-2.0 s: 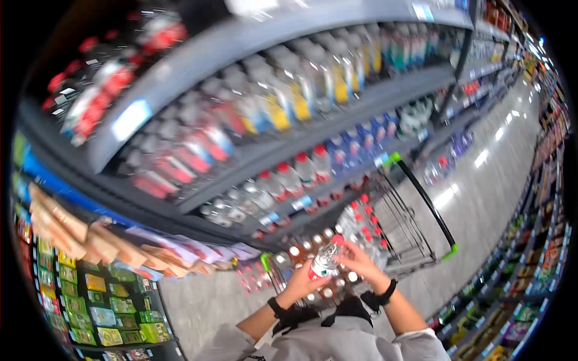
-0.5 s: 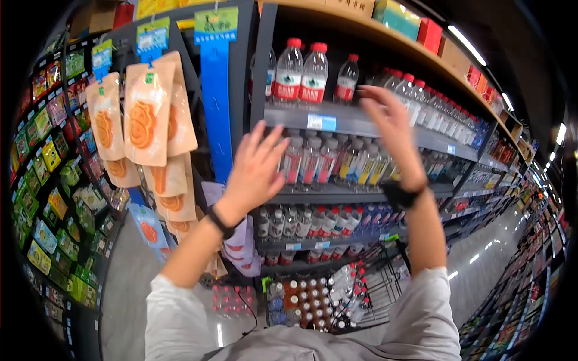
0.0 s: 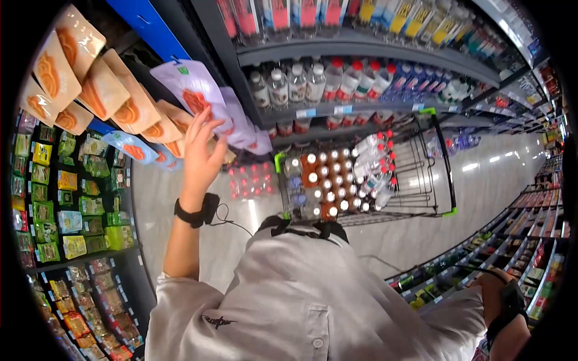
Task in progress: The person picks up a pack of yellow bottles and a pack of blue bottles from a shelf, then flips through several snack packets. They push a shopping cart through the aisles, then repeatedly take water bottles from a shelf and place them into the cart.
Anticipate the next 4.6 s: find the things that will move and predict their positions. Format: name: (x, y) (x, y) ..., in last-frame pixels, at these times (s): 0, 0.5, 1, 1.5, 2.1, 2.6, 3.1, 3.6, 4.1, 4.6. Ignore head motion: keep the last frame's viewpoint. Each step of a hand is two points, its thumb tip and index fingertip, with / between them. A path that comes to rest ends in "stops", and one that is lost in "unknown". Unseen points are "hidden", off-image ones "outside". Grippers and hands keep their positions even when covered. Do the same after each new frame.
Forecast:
water bottle with red and white label: hidden hidden hidden (378, 175) (353, 169) (342, 65) hidden hidden hidden hidden

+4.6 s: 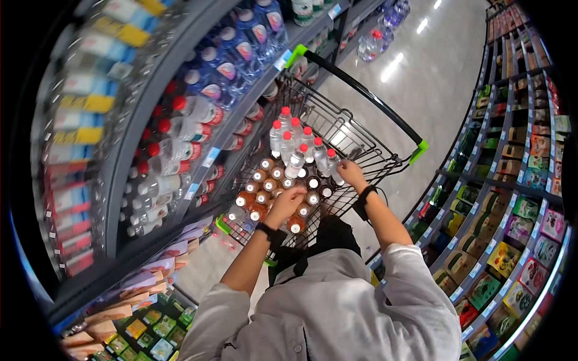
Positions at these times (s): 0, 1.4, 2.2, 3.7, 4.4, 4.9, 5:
black shopping cart with green corners: (312, 162) (312, 162) (312, 162) (304, 166) (308, 170) (321, 170) (324, 166)
red-capped water bottle with white label: (335, 169) (235, 243) hidden hidden hidden hidden hidden
left hand: (301, 194)/(303, 190) (251, 260)/(227, 233) unknown
right hand: (336, 165)/(337, 162) (235, 241)/(227, 216) unknown

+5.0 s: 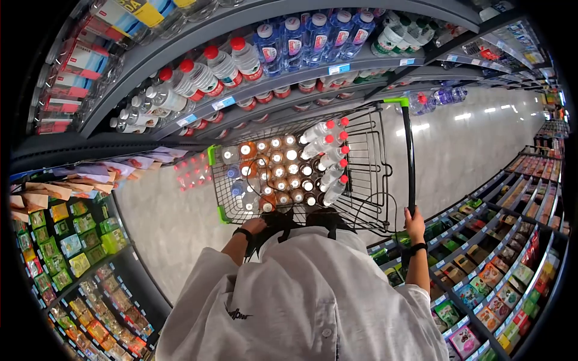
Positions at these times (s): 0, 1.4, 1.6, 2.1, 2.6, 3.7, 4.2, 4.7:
black shopping cart with green corners: (307, 171) (341, 145) stops
red-capped water bottle with white label: hidden (345, 125) (343, 137) (359, 157) (375, 211) hidden hidden hidden
left hand: (266, 223)/(263, 223) (338, 145)/(334, 141) (344, 148)/(344, 126) (346, 186)/(337, 157) (303, 245)/(245, 196) unknown
right hand: (406, 206)/(409, 208) (349, 120)/(354, 118) (349, 136)/(354, 132) (393, 143)/(384, 131) (337, 317)/(497, 216) unknown

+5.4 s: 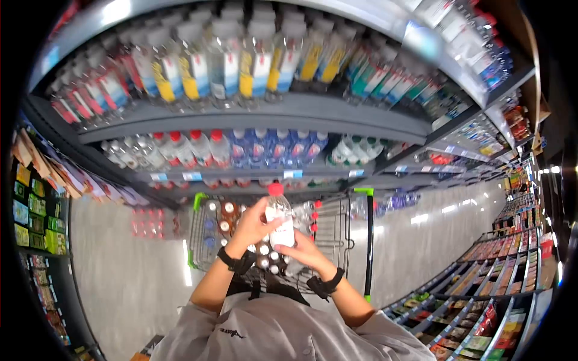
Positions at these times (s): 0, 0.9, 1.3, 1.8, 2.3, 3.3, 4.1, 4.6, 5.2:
red-capped water bottle with white label: (279, 218) outside outside hidden hidden hidden outside stops
red-capped water bottle with white label: hidden hidden hidden (298, 253) (299, 260) (297, 248) (340, 194) (469, 12) outside
left hand: (282, 218)/(279, 201) (341, 10)/outside (342, 34)/(369, 3) (284, 247)/(286, 240) (296, 263)/(295, 257) (283, 262)/(289, 242) (311, 200)/(324, 188) (402, 42)/(433, 4) (395, 29)/outside
right hand: (277, 243)/(278, 228) outside outside (313, 244)/(312, 240) (304, 255)/(302, 251) (318, 232)/(316, 232) (360, 198)/(362, 173) (468, 3)/(471, 9) outside

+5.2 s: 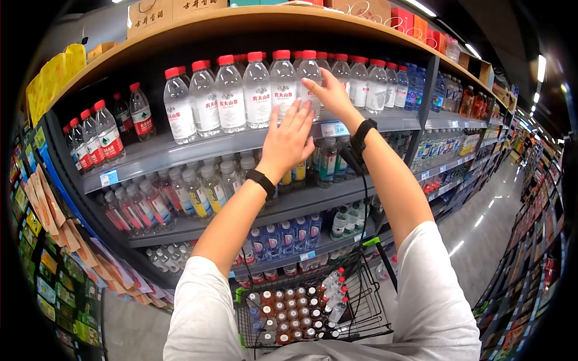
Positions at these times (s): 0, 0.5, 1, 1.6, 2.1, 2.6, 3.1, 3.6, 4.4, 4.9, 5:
red-capped water bottle with white label: hidden hidden (337, 309) (333, 307) (329, 278) (347, 218) (339, 84) hidden hidden hidden hidden
left hand: (309, 136)/(312, 109) (323, 234)/(334, 224) (327, 317)/(328, 314) (338, 314)/(331, 306) (319, 270)/(336, 283) (321, 219)/(331, 217) (330, 129)/(334, 101) (332, 174)/(344, 158) (341, 299)/(333, 295) (331, 309)/(329, 297) (331, 309)/(332, 298)
right hand: (301, 79)/(317, 66) (352, 173)/(351, 168) (344, 300)/(347, 296) (337, 305)/(340, 300) (343, 269)/(341, 270) (347, 228)/(355, 198) (334, 82)/(346, 72) (356, 132)/(359, 118) (340, 293)/(339, 287) (336, 295)/(331, 293) (339, 285)/(333, 281)

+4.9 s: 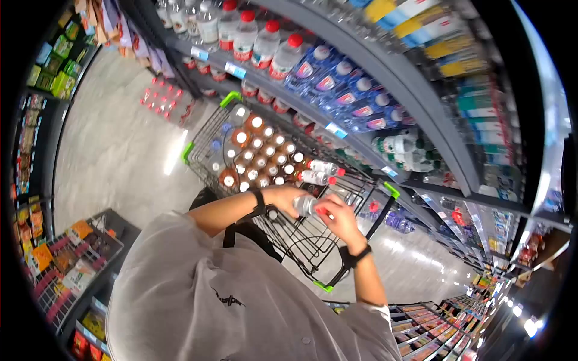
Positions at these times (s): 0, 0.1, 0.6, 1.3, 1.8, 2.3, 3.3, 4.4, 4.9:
red-capped water bottle with white label: (312, 207) (321, 215) (518, 223) hidden hidden hidden hidden hidden hidden
red-capped water bottle with white label: (316, 178) (316, 178) (316, 178) (316, 178) (316, 178) (316, 177) (372, 196) hidden (560, 137)
left hand: (299, 214)/(310, 197) (301, 226)/(313, 210) (509, 235)/(528, 201) unknown
right hand: (320, 211)/(319, 205) (340, 220)/(341, 210) (524, 244)/(533, 218) unknown

